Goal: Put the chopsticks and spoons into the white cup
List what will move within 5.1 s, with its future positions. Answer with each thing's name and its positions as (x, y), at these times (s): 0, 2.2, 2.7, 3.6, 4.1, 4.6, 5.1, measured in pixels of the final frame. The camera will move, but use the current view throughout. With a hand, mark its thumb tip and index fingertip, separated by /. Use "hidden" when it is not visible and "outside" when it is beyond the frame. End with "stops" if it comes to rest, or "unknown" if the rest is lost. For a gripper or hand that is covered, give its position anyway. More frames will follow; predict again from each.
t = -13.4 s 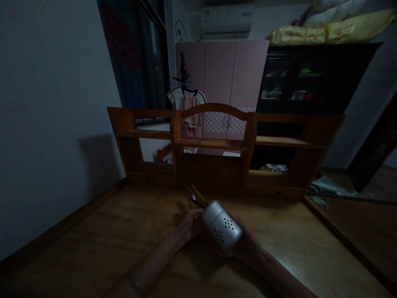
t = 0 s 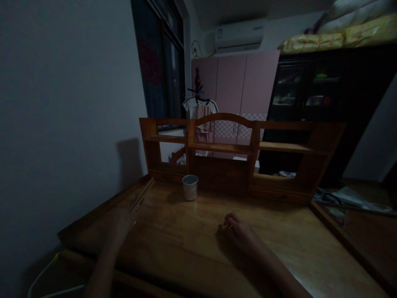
brown wooden chopsticks: (141, 197) (218, 232) (222, 218) (253, 224) (254, 234) stops
left hand: (141, 206)/(139, 210) (217, 215)/(210, 223) (218, 229)/(220, 226) (254, 238)/(258, 238) (254, 256)/(259, 260) (254, 259)/(259, 263) (238, 238)/(235, 225)
right hand: (227, 226)/(224, 230) (236, 211)/(236, 216) (238, 211)/(237, 214) (258, 215)/(256, 212) (258, 234)/(256, 234) (255, 235)/(253, 234) (255, 230)/(255, 233)

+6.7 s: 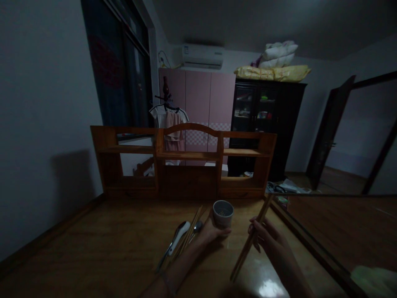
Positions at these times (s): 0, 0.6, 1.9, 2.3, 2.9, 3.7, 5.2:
brown wooden chopsticks: (252, 237) (224, 227) hidden hidden (198, 238) (207, 254) (218, 237)
right hand: (256, 225)/(251, 223) (222, 221)/(223, 222) (202, 241)/(199, 236) (194, 235)/(197, 241) (195, 231)/(199, 241) (204, 240)/(207, 249) (216, 243)/(218, 246)

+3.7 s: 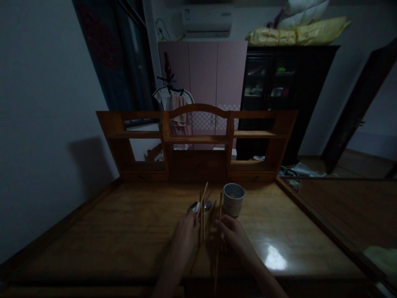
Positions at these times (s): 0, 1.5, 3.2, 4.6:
brown wooden chopsticks: (219, 232) (230, 218) (235, 219) (231, 220)
light wooden chopsticks: (202, 214) (200, 217) (203, 201) (231, 215)
left hand: (196, 220)/(198, 220) (231, 241)/(235, 237) (205, 220)/(205, 224) (230, 244)/(234, 237)
right hand: (216, 219)/(219, 228) (229, 223)/(231, 226) (233, 222)/(234, 224) (230, 228)/(231, 230)

